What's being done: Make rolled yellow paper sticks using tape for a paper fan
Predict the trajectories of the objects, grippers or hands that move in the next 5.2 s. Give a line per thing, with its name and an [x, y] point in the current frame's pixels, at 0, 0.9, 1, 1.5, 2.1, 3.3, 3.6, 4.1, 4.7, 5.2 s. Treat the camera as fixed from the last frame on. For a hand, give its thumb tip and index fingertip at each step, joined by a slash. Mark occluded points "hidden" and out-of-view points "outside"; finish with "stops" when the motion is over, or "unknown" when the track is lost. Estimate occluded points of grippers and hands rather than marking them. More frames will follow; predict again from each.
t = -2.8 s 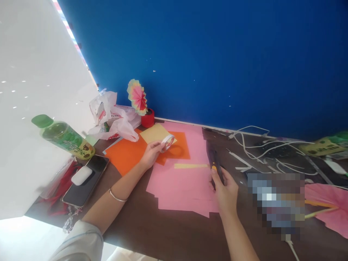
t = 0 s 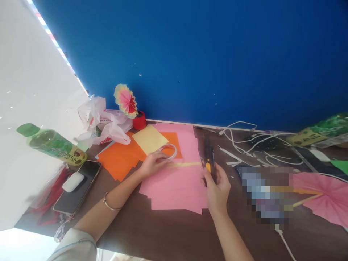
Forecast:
white tape roll: [168, 152] [162, 153] [162, 152] [155, 152] stops
black and yellow utility knife: [209, 161] [184, 168] [184, 167] [184, 168] [180, 169] stops
left hand: [170, 161]/[170, 160] [156, 147]/[155, 154] [157, 147]/[155, 154] [146, 143]/[142, 153] [147, 142]/[145, 151] [158, 150]/[151, 165] [157, 150]/[150, 164] [158, 150]/[149, 163] [156, 147]/[146, 159] [156, 148]/[145, 159]
right hand: [206, 168]/[211, 161] [186, 176]/[185, 166] [186, 176]/[185, 166] [186, 179]/[186, 168] [183, 179]/[182, 168] [184, 178]/[181, 170] [185, 180]/[182, 170] [185, 180]/[183, 170] [184, 182]/[181, 172] [185, 179]/[184, 170]

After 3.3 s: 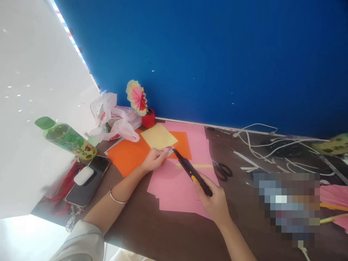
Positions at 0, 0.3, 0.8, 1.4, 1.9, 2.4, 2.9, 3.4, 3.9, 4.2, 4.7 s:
white tape roll: [166, 152] [167, 151] [167, 151] [167, 151] [165, 150] [166, 152] [166, 150] [162, 146] [164, 145] [169, 150] [176, 153]
black and yellow utility knife: [193, 173] [194, 174] [193, 173] [194, 174] [194, 173] [191, 174] [194, 174] [234, 166] [239, 160] [236, 158] [244, 163]
left hand: [168, 150]/[160, 165] [168, 150]/[159, 163] [168, 150]/[158, 162] [166, 147]/[155, 158] [166, 148]/[154, 158] [169, 150]/[156, 161] [165, 147]/[154, 158] [162, 141]/[167, 143] [171, 152]/[171, 144] [173, 151]/[179, 154] [184, 165]/[189, 159]
right hand: [195, 181]/[192, 172] [196, 184]/[193, 173] [197, 184]/[194, 172] [195, 185]/[192, 174] [197, 182]/[195, 172] [193, 183]/[191, 173] [196, 184]/[194, 173] [229, 168]/[232, 164] [235, 165]/[239, 156] [232, 161]/[234, 156] [193, 169]/[187, 162]

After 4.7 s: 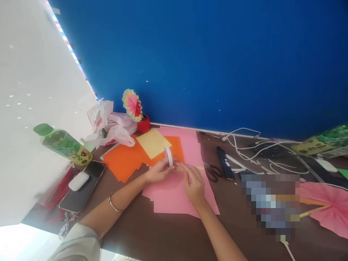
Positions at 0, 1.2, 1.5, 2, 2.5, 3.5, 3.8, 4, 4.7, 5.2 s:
white tape roll: [169, 157] [173, 165] [175, 165] [175, 165] [174, 160] [169, 156] [169, 155] [169, 155] [150, 142] [148, 142]
strip of white tape: hidden hidden hidden [189, 169] [196, 163] [198, 161] [198, 161] [199, 161] [205, 160] [192, 169]
left hand: [176, 167]/[181, 162] [178, 173]/[175, 181] [178, 170]/[176, 180] [176, 168]/[174, 173] [174, 165]/[174, 168] [170, 161]/[171, 164] [169, 161]/[173, 163] [169, 162]/[173, 163] [152, 151]/[158, 144] [184, 173]/[185, 166]
right hand: [185, 171]/[179, 164] [182, 176]/[176, 174] [183, 175]/[178, 174] [199, 166]/[198, 165] [211, 164]/[209, 163] [219, 164]/[217, 163] [219, 164]/[217, 164] [219, 165]/[217, 164] [222, 163]/[223, 165] [205, 167]/[206, 168]

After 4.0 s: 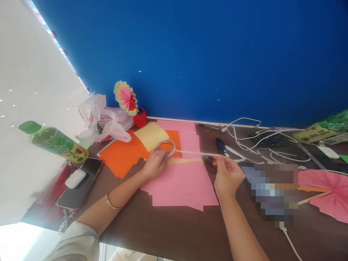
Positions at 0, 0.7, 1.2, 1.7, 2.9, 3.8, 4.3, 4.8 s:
white tape roll: [166, 149] [146, 136] stops
strip of white tape: [197, 153] [203, 152] [189, 162] [190, 160] [214, 177] [213, 177] [212, 175] [209, 180]
yellow paper strip: [185, 162] [185, 162] [185, 162] [185, 162] [185, 162] [187, 170] [181, 178] [181, 178]
left hand: [166, 155]/[171, 156] [149, 145]/[155, 138] [181, 166]/[183, 159] [184, 167]/[185, 166] [170, 162]/[168, 163] [168, 163]/[172, 162] [170, 161]/[169, 162] [173, 163]/[173, 160]
right hand: [218, 156]/[216, 155] [221, 154]/[221, 156] [203, 158]/[204, 160] [194, 165]/[193, 160] [222, 155]/[222, 157] [206, 162]/[205, 159] [204, 161]/[203, 159] [199, 166]/[196, 165]

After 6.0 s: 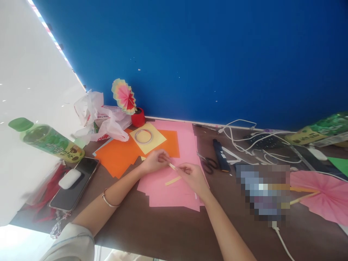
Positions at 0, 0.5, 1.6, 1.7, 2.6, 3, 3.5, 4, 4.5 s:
yellow paper strip: [181, 172] [181, 173] [181, 175] [181, 175] [184, 176] [184, 179] [184, 179] [184, 179] [182, 177]
left hand: [169, 164]/[168, 159] [170, 163]/[167, 158] [171, 163]/[167, 159] [171, 163]/[166, 159] [174, 160]/[178, 163] [173, 161]/[177, 162] [173, 160]/[177, 162] [173, 160]/[177, 161] [176, 164]/[175, 159]

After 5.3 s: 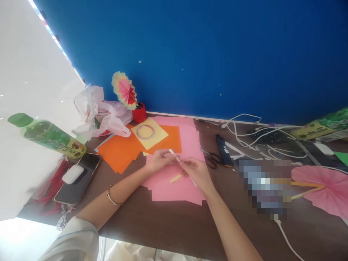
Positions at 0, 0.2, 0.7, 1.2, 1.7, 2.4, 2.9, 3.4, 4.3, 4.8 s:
strip of white tape: [184, 167] [183, 167] [182, 165] [181, 164] [179, 161] [176, 158] [177, 157] [174, 155] [174, 154] [171, 152]
yellow paper strip: [184, 167] [183, 167] [182, 165] [181, 164] [179, 161] [176, 158] [177, 157] [174, 155] [174, 154] [171, 152]
left hand: [177, 154]/[178, 154] [176, 154]/[178, 158] [175, 152]/[178, 155] [175, 152]/[179, 153] [176, 153]/[177, 157] [174, 151]/[174, 153] [176, 154]/[179, 157] [175, 152]/[178, 155] [173, 148]/[175, 153] [170, 145]/[172, 150]

